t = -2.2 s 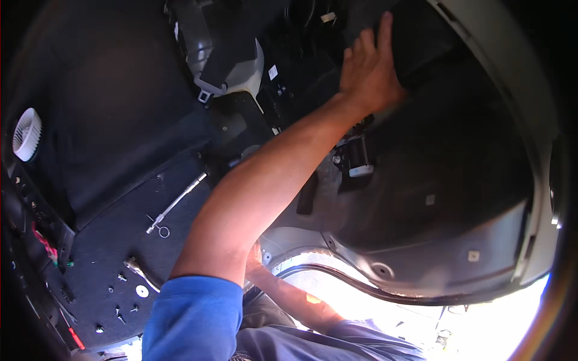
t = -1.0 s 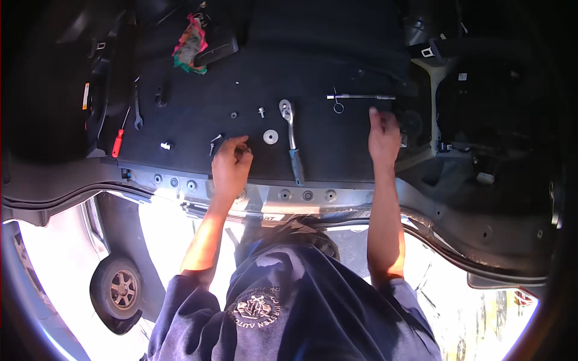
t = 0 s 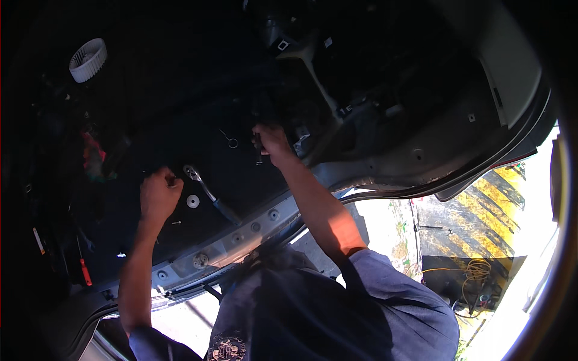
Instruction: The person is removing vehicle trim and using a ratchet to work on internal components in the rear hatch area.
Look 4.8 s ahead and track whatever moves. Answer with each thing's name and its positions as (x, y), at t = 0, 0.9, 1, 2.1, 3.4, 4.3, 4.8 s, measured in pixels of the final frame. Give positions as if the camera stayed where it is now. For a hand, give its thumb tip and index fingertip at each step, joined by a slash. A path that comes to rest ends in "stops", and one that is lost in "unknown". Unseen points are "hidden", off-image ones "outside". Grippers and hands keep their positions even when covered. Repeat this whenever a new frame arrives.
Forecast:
chrome socket extension bar: (258, 144) (317, 145) (316, 144) (316, 146) (328, 132) (328, 125) (327, 120)
left hand: (176, 181)/(172, 178) (343, 104)/(344, 107) (344, 106)/(345, 108) (348, 116)/(349, 121) (339, 109)/(339, 113) (342, 121)/(341, 122) (342, 117)/(340, 118)
right hand: (254, 127)/(253, 131) (319, 146)/(315, 146) (317, 146)/(314, 147) (316, 150)/(312, 149) (326, 140)/(324, 138) (325, 131)/(321, 128) (336, 123)/(327, 121)

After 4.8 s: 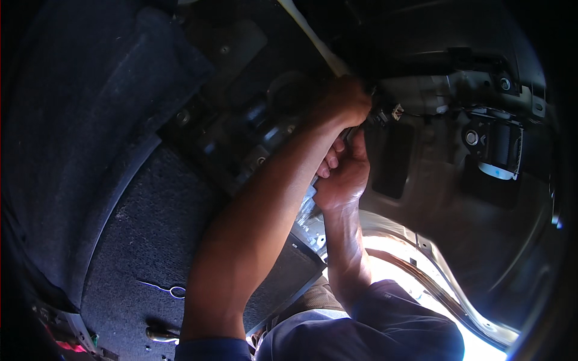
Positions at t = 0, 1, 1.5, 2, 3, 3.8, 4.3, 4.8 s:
chrome socket extension bar: (348, 134) (338, 129) (337, 131) (336, 133) (337, 111) (335, 124) (334, 124) (339, 115)
left hand: (367, 103)/(361, 101) (348, 34)/(342, 21) (351, 35)/(308, 12) (349, 37)/(306, 15) (352, 37)/(309, 12) (351, 38)/(309, 15) (347, 62)/(319, 47) (338, 130)/(322, 134)
right hand: (363, 131)/(347, 134) (352, 123)/(342, 120) (358, 120)/(348, 114) (360, 114)/(348, 107) (357, 99)/(352, 91) (364, 105)/(355, 97) (361, 105)/(353, 96) (358, 103)/(345, 96)

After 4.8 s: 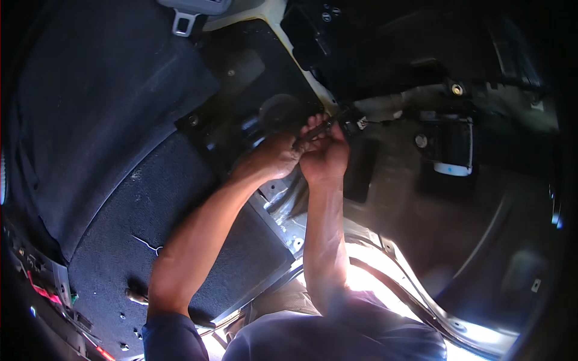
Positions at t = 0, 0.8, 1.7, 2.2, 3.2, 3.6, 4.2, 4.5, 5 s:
left hand: (313, 140)/(302, 144) (301, 139)/(291, 140) (298, 140)/(286, 145) (298, 145)/(287, 148) (320, 131)/(311, 153) (305, 144)/(299, 139) (301, 147)/(297, 143) (304, 143)/(295, 148) (298, 135)/(292, 135)
right hand: (337, 122)/(326, 115) (321, 118)/(318, 121) (325, 121)/(321, 124) (323, 120)/(318, 122) (330, 120)/(320, 123) (327, 118)/(320, 120) (327, 119)/(324, 121) (333, 115)/(320, 119) (328, 118)/(323, 121)

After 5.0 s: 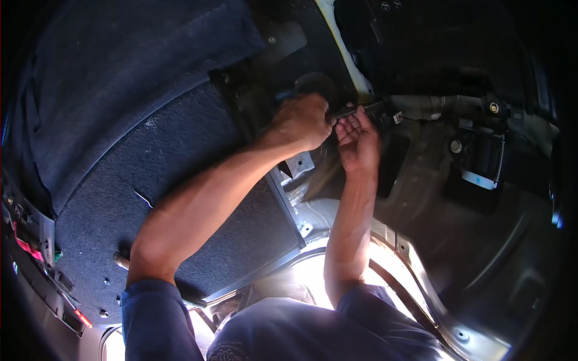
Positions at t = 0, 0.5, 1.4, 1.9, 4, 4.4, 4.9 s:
chrome socket extension bar: (341, 114) (343, 117) (343, 118) (345, 113) (340, 123) (343, 150) (347, 184)
left hand: (329, 115)/(322, 115) (339, 117)/(321, 133) (334, 127)/(320, 126) (315, 132)/(312, 132) (332, 147)/(321, 155) (319, 163)/(317, 140) (182, 317)/(181, 311)
right hand: (361, 105)/(355, 108) (361, 108)/(352, 106) (363, 111)/(354, 107) (369, 116)/(355, 109) (368, 110)/(359, 103) (358, 97)/(363, 102) (363, 156)/(350, 163)

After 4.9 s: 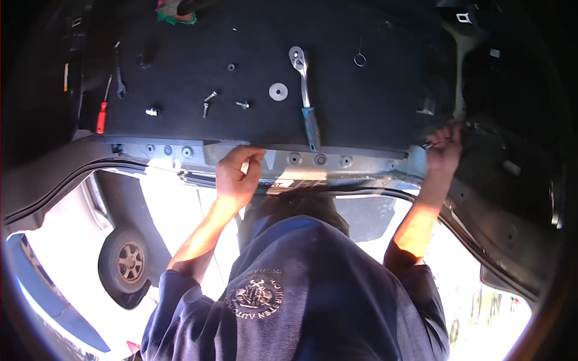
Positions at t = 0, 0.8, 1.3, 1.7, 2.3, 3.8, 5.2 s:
chrome socket extension bar: (440, 138) (371, 196) (358, 189) (347, 171) (348, 157) (405, 36) outside
short silver bolt: (243, 105) (243, 105) (243, 105) (243, 105) hidden outside hidden
left hand: (255, 163)/(261, 156) (233, 183)/(234, 164) (249, 116)/(238, 108) (262, 111)/(254, 99) (264, 94)/(258, 86) outside outside
right hand: (455, 126)/(449, 124) (367, 198)/(361, 198) (353, 191)/(352, 185) (339, 182)/(334, 173) (337, 180)/(338, 166) (408, 55)/(396, 48) outside

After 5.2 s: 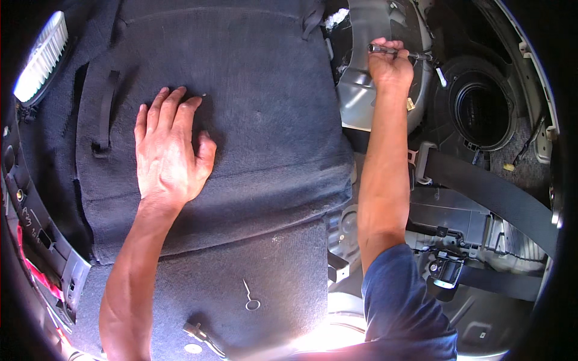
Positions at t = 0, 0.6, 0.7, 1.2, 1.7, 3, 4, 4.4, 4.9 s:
chrome socket extension bar: (399, 52) (406, 53) (407, 54) (403, 54) (400, 44) (401, 51) (400, 49) (401, 45) (423, 55)
right hand: (406, 54)/(399, 45) (411, 51)/(407, 45) (413, 52)/(409, 47) (413, 56)/(405, 45) (412, 50)/(400, 36) (431, 85)/(448, 94) (440, 91)/(454, 93) (436, 89)/(449, 88) (444, 89)/(453, 88)

